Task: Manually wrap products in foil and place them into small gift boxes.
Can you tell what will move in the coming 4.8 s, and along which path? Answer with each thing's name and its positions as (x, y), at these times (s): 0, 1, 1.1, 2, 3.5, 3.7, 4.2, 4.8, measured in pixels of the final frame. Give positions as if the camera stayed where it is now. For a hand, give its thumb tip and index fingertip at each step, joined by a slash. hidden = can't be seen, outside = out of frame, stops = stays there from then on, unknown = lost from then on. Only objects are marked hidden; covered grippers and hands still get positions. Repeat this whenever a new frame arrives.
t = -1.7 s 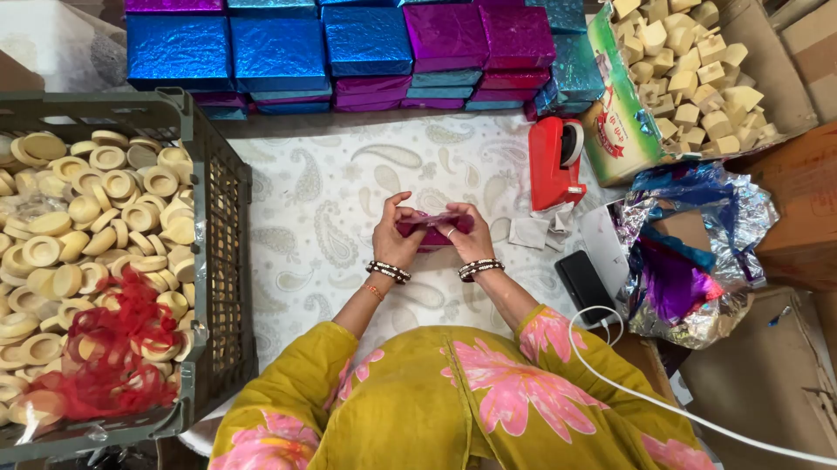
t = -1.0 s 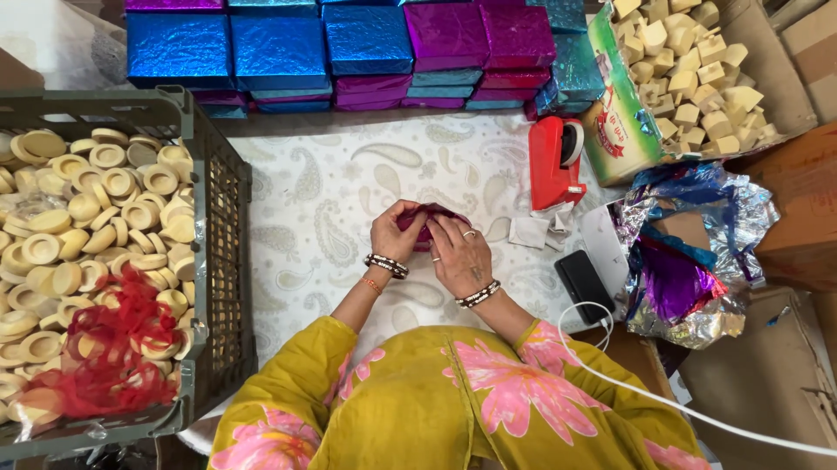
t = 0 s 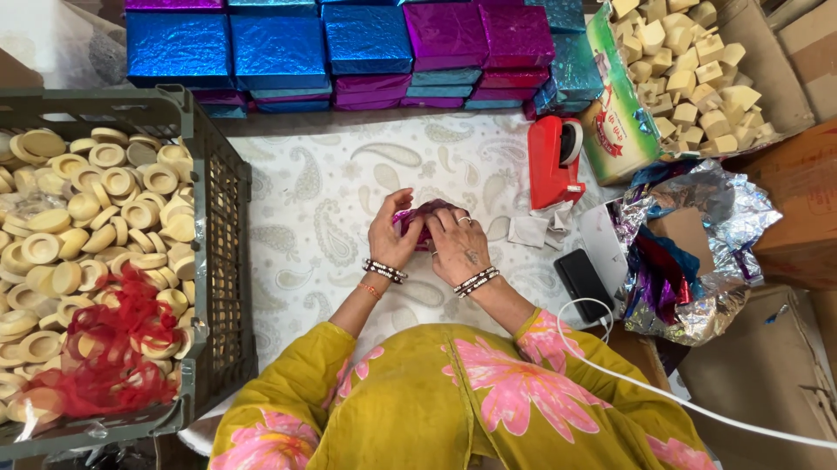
left hand: (418, 216)/(409, 190) (427, 221)/(420, 205) (429, 221)/(421, 205) (432, 221)/(422, 210) (431, 222)/(423, 219) stops
right hand: (438, 249)/(430, 219) (456, 236)/(484, 212) (455, 231)/(480, 209) (448, 225)/(458, 214) (466, 224)/(485, 216) (459, 232)/(482, 217) (449, 236)/(454, 231) (443, 243)/(441, 233)

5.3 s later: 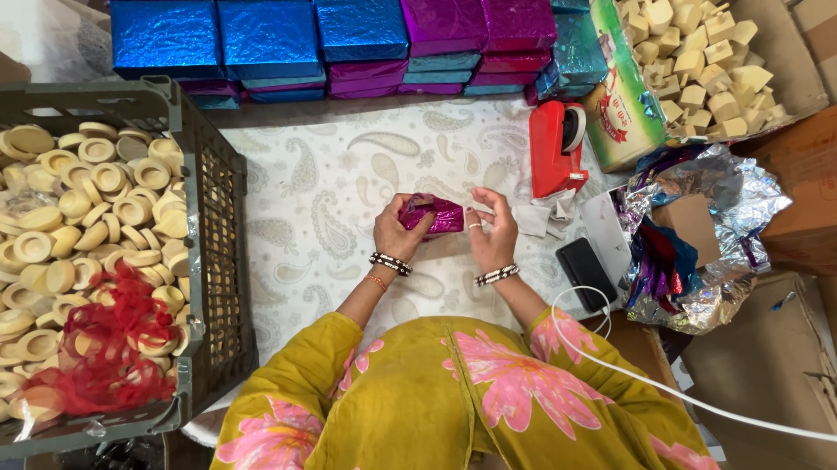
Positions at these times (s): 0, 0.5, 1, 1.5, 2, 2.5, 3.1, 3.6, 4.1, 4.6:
left hand: (433, 215)/(418, 203) (414, 225)/(385, 208) (415, 224)/(410, 219) (409, 221)/(397, 191) (408, 227)/(416, 218) (407, 229)/(414, 221) (410, 227)/(411, 220) (413, 226)/(414, 207) (416, 223)/(414, 204) (413, 225)/(413, 216)
right hand: (471, 209)/(478, 191) (445, 216)/(440, 203) (444, 215)/(439, 204) (444, 217)/(440, 205) (449, 221)/(445, 213) (438, 231)/(441, 218) (435, 227)/(437, 213) (437, 217)/(441, 212) (438, 220)/(441, 214) (444, 221)/(441, 218)

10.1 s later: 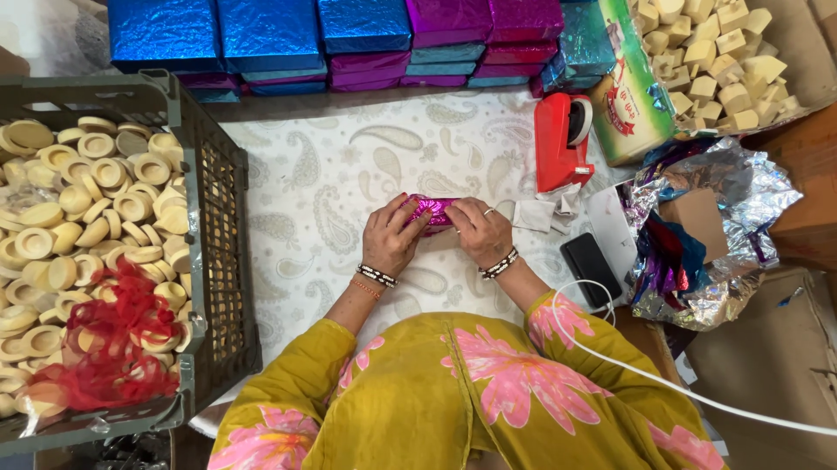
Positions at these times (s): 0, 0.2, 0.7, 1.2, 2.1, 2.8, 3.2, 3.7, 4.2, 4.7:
right hand: (459, 217)/(450, 207) (460, 220)/(449, 209) (448, 209)/(446, 203) (459, 221)/(448, 208) (443, 217)/(443, 204) (457, 222)/(446, 210) (461, 225)/(446, 209) (496, 205)/(489, 196) (580, 179)/(582, 173) (583, 162)/(586, 164)

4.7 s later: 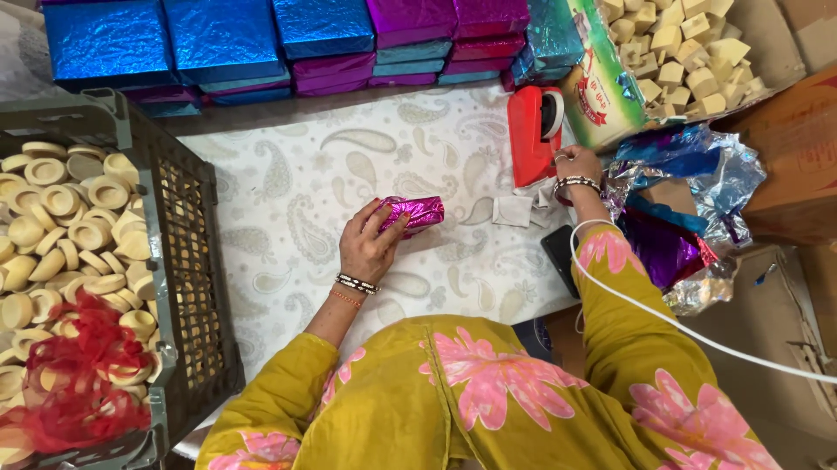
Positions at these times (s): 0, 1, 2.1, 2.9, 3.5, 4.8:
right hand: (557, 152)/(560, 154) (557, 166)/(565, 161) (562, 162)/(561, 168) (573, 149)/(559, 171) (557, 167)/(557, 172) (541, 167)/(538, 172)

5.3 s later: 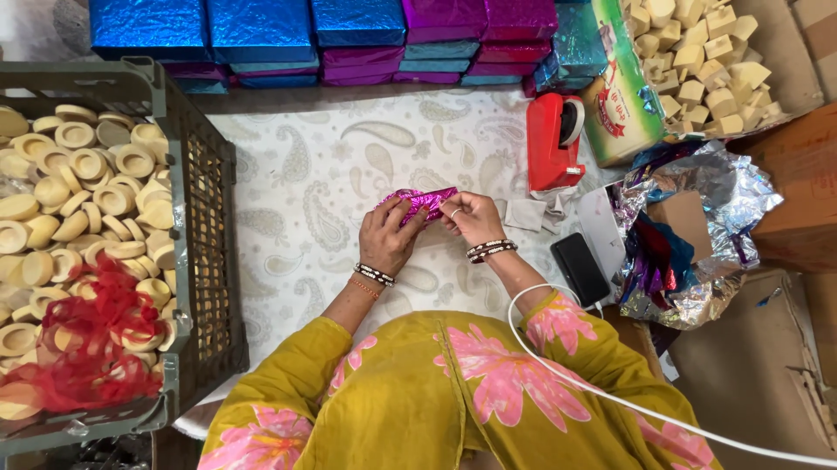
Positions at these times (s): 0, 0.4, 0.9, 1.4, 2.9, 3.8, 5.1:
magenta foil-wrapped box: (420, 205) (417, 205) (418, 204) (425, 205) (405, 190) (426, 182) (429, 207)
left hand: (420, 225)/(425, 208) (422, 225)/(425, 208) (423, 226)/(425, 211) (420, 224)/(423, 206) (385, 202)/(368, 191) (397, 220)/(385, 199) (397, 200)/(398, 167)
right hand: (443, 204)/(442, 210) (440, 211)/(446, 217) (441, 213)/(458, 229) (455, 222)/(465, 234) (472, 230)/(471, 234) (448, 215)/(446, 203) (447, 231)/(449, 197)

